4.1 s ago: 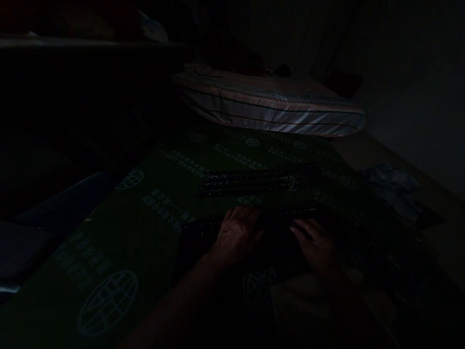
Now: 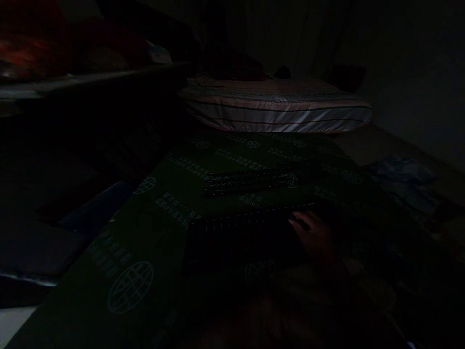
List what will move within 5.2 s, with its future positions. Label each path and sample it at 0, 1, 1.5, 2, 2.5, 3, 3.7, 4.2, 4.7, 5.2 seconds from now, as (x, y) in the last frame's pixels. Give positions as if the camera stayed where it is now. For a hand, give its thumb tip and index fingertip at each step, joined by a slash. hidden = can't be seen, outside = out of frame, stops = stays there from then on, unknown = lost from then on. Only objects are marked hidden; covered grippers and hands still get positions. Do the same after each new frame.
right hand: (293, 220)/(291, 217) (292, 221)/(290, 217) (291, 221)/(290, 217) (291, 221)/(290, 217) (291, 221)/(289, 218) (285, 221)/(282, 219) (279, 222)/(275, 219) stops

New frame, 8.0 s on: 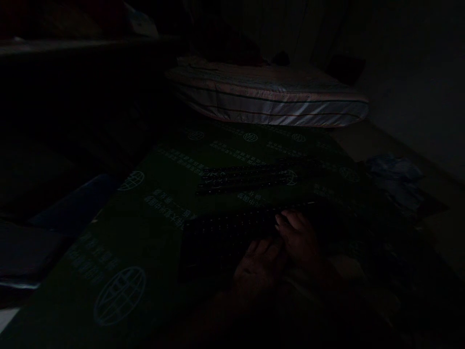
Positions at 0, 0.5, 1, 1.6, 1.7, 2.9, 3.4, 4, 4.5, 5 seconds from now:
left hand: (292, 281)/(288, 250) (291, 280)/(288, 251) (289, 278)/(287, 251) (280, 277)/(283, 252) (277, 274)/(281, 250) (253, 268)/(253, 253) (253, 269)/(251, 250) (250, 265)/(250, 247) (248, 257)/(250, 241) (253, 258)/(252, 239)
right hand: (280, 227)/(276, 218) (282, 228)/(275, 221) (288, 222)/(280, 214) (287, 222)/(279, 215) (288, 222)/(281, 214) (284, 229)/(278, 223) (283, 229)/(278, 223) (284, 226)/(278, 221) (283, 222)/(275, 215) (282, 221)/(276, 212)

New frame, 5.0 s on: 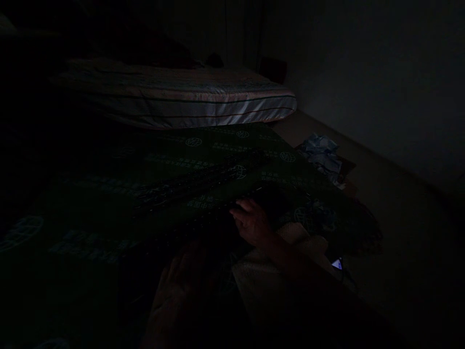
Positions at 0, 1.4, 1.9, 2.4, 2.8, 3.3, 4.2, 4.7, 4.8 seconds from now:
left hand: (211, 266)/(207, 248) (205, 273)/(206, 252) (205, 276)/(208, 255) (207, 279)/(210, 257) (212, 269)/(209, 252) (223, 244)/(222, 229) (225, 219)/(223, 215) stops

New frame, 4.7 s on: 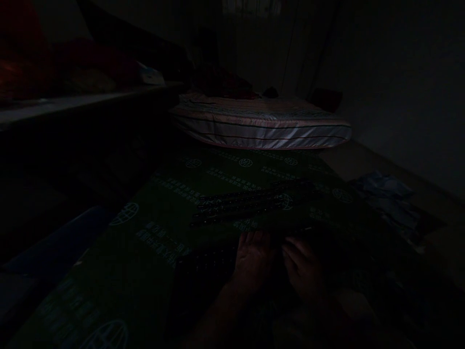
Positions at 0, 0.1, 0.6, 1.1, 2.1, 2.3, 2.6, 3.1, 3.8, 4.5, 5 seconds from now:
right hand: (288, 253)/(280, 248) (292, 251)/(285, 245) (319, 235)/(317, 230) (320, 235)/(323, 229) (320, 235)/(321, 230) (321, 235)/(322, 229) (321, 236)/(321, 229) (323, 236)/(321, 229) (321, 236)/(320, 229) stops

